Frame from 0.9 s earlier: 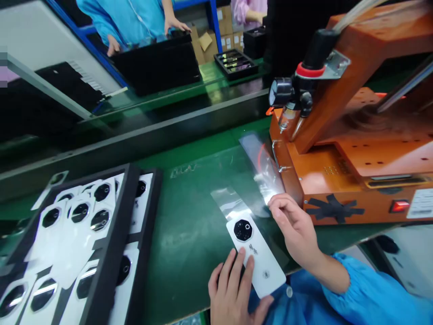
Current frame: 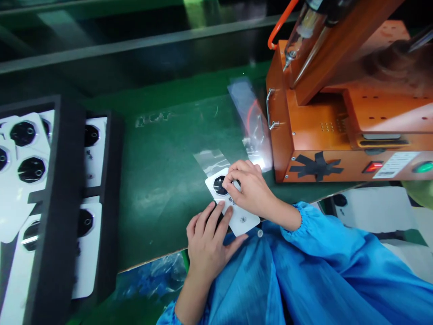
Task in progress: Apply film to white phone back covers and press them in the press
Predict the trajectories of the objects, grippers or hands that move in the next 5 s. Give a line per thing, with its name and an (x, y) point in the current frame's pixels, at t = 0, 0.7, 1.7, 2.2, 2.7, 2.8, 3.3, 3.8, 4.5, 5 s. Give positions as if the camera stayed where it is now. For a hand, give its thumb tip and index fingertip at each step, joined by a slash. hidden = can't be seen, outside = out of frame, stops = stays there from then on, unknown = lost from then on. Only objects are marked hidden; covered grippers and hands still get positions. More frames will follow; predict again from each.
white phone back cover: (232, 200) (232, 203) (232, 202) (231, 203) (396, 195) outside outside (399, 121) (393, 124) (391, 137)
white phone back cover: hidden hidden hidden (376, 116) (376, 116) (381, 120) (409, 144) (323, 226) (345, 228) (350, 212)
left hand: (243, 232)/(232, 209) (242, 233)/(232, 208) (242, 232)/(232, 210) (242, 236)/(233, 212) (311, 163)/(296, 143) (389, 149)/(349, 128) outside (304, 228)/(299, 240) (303, 230)/(307, 235) (305, 210)/(301, 213)
right hand: (228, 183)/(227, 188) (229, 179)/(229, 183) (226, 179)/(229, 182) (253, 221)/(236, 207) outside/(420, 232) outside outside (404, 137)/(385, 127) (399, 145)/(374, 134) (419, 198)/(429, 178)

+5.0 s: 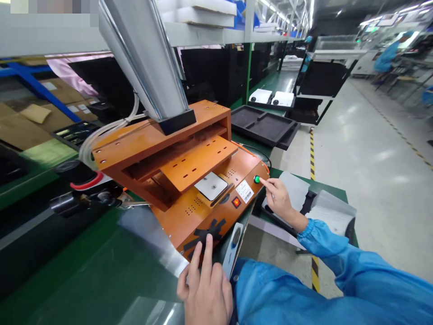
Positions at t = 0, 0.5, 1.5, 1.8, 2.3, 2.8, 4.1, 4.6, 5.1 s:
white phone back cover: (233, 250) (255, 268) (313, 227) (288, 242) hidden hidden hidden hidden hidden
clear plastic film strip: (154, 312) (154, 312) (154, 312) (154, 312) (136, 318) outside outside stops
left hand: (221, 272)/(222, 277) (244, 294)/(249, 283) outside/(231, 313) outside outside/(107, 320) outside unknown
right hand: (269, 189)/(260, 179) (262, 290)/(255, 263) (314, 231)/(314, 222) (236, 298)/(225, 303) (120, 310)/(118, 312) outside unknown

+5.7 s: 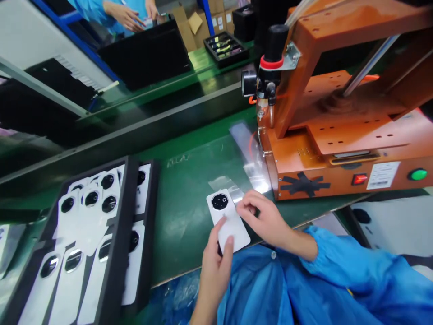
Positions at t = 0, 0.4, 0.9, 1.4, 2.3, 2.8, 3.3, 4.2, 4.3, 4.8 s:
white phone back cover: (352, 155) (352, 155) (352, 155) (352, 155) (352, 155) (352, 155) (352, 155) (380, 134) (384, 131) (322, 243)
white phone back cover: (228, 221) (233, 223) (234, 214) (233, 214) (233, 213) (234, 213) (233, 216) outside outside (354, 140)
left hand: (230, 238)/(224, 220) (240, 253)/(234, 231) (252, 240)/(243, 221) (253, 240)/(243, 222) (253, 240)/(243, 221) (253, 241)/(243, 222) (252, 245)/(242, 226) (408, 125)/(394, 121) (401, 118)/(392, 112) (301, 248)/(304, 262)
right hand: (241, 208)/(240, 213) (231, 184)/(231, 189) (227, 195)/(227, 199) (226, 200)/(227, 205) (227, 195)/(228, 199) (228, 195)/(229, 199) (255, 232)/(233, 223) outside outside (361, 146)/(343, 140)

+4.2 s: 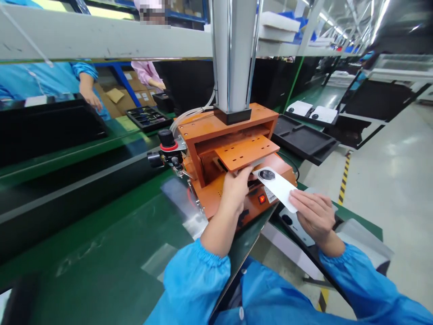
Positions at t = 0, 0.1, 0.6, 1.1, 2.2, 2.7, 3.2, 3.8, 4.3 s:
white phone back cover: (252, 169) (252, 167) (254, 264) (266, 256) (305, 235) (343, 253) (313, 249) hidden hidden
white phone back cover: (279, 188) (276, 181) (242, 175) (242, 177) (247, 185) stops
clear plastic film strip: (159, 262) (159, 262) (159, 262) (159, 262) (159, 262) (159, 262) (159, 262) (159, 262) (168, 266)
left hand: (253, 165)/(251, 163) (251, 162)/(249, 158) (240, 282)/(249, 295) (247, 273)/(253, 276) (266, 287)/(262, 263) (254, 305)/(261, 297) (207, 307)/(202, 281) (147, 256)/(142, 250) (147, 255)/(142, 249)
right hand: (298, 205)/(290, 200) (292, 197)/(284, 192) (248, 177)/(240, 176) (243, 195)/(240, 182) (304, 243)/(298, 240) (344, 259)/(352, 265) unknown

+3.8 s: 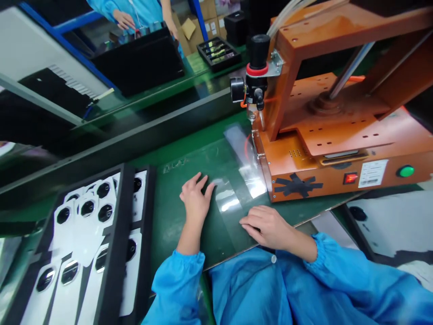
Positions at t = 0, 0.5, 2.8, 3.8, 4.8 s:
left hand: (211, 186)/(208, 181) (211, 186)/(208, 180) outside unknown
right hand: (246, 226)/(243, 226) (229, 209)/(226, 208) (231, 211)/(231, 209) (232, 190)/(233, 195) (224, 201)/(225, 206)

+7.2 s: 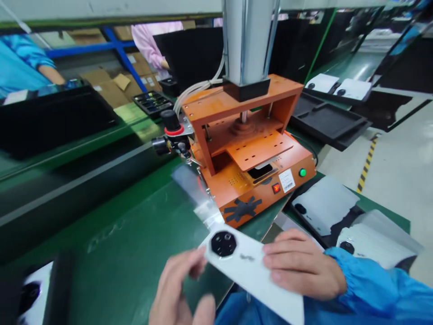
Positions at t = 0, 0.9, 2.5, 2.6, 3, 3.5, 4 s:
white phone back cover: (261, 166) (265, 242) (286, 248) (299, 257) (369, 255) (363, 254) (353, 253)
white phone back cover: (254, 269) (257, 163) (262, 174) stops
right hand: (279, 280)/(268, 283) (265, 165)/(254, 163) (303, 224)/(301, 206) (294, 259)/(288, 237) (366, 255)/(362, 255) unknown

